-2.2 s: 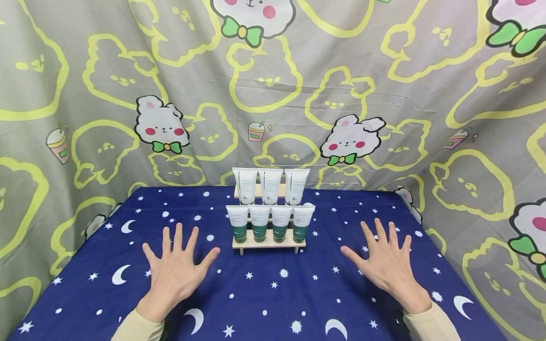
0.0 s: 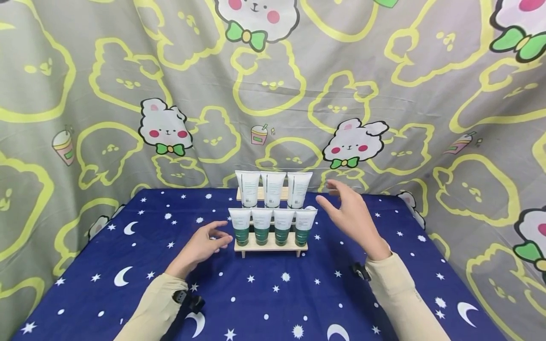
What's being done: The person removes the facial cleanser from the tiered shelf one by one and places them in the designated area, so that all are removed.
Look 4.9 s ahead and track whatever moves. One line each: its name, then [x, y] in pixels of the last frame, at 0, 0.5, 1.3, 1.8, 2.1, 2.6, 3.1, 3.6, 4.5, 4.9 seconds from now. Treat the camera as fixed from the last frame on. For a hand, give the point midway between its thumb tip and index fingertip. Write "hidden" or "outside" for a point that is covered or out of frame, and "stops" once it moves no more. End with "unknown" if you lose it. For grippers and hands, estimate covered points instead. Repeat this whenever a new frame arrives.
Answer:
white cleanser tube with green cap: [298, 193] [298, 193] [297, 193] [298, 192] [303, 191] [317, 189] [327, 200] [327, 211] [320, 224] [319, 227]
left hand: [228, 232] [235, 240] stops
right hand: [323, 190] [309, 189] [301, 190] [302, 190] [307, 187] [323, 185] [335, 193] [335, 201] [327, 211] [326, 214]

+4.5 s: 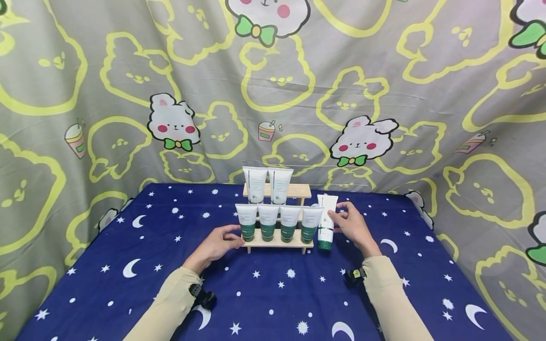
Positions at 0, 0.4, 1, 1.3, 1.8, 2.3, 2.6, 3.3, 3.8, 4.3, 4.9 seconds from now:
white cleanser tube with green cap: [327, 222] [325, 225] [325, 229] stops
right hand: [334, 210] [333, 212] [331, 218] [329, 222] [328, 226] [326, 225] [324, 224] [329, 218] [333, 202] [325, 191] [307, 187]

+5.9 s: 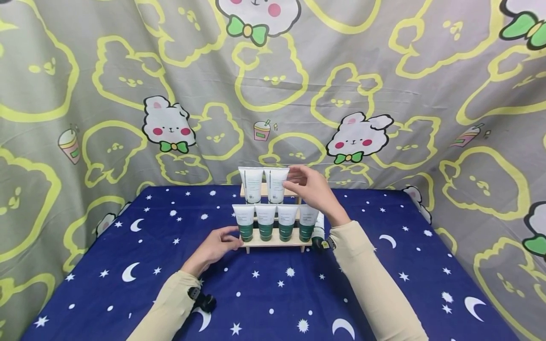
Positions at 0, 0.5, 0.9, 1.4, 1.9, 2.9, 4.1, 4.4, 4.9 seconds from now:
white cleanser tube with green cap: [276, 189] [276, 189] [277, 189] [277, 189] [284, 187] [313, 186] [335, 201] [335, 207] [336, 212]
right hand: [285, 177] [282, 184] [282, 186] [283, 186] [290, 184] [318, 179] [343, 191] [343, 195] [344, 198]

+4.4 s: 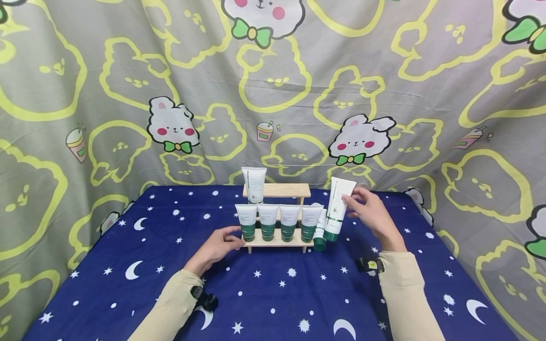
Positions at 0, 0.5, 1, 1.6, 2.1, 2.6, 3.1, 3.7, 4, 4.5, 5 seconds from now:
white cleanser tube with green cap: [337, 208] [336, 214] [337, 220] [333, 226] [330, 230] [329, 232] [329, 231] [329, 226] stops
right hand: [345, 196] [346, 199] [345, 205] [343, 212] [342, 218] [337, 222] [336, 222] [340, 209] [334, 200] [313, 181] [279, 178]

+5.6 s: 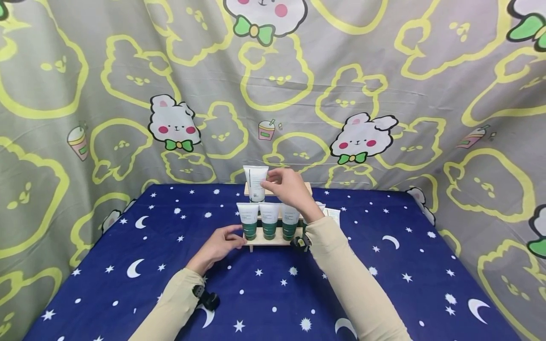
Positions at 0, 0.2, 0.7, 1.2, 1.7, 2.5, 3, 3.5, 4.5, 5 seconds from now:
white cleanser tube with green cap: [257, 187] [257, 186] [256, 187] [263, 185] [276, 185] [306, 186] [325, 188] [337, 193] [353, 212] [353, 221]
right hand: [263, 180] [261, 180] [261, 185] [266, 181] [281, 178] [312, 180] [332, 181] [345, 183] [366, 201] [363, 207]

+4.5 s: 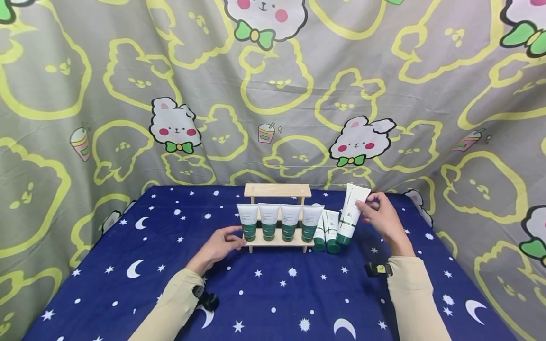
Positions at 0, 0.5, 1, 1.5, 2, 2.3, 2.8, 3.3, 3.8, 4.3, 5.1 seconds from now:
white cleanser tube with green cap: [352, 213] [352, 223] [351, 225] [349, 230] [348, 234] stops
right hand: [364, 202] [361, 209] [361, 213] [359, 218] [357, 222] [356, 224] [355, 224] [354, 225] [352, 225] [351, 225] [354, 207]

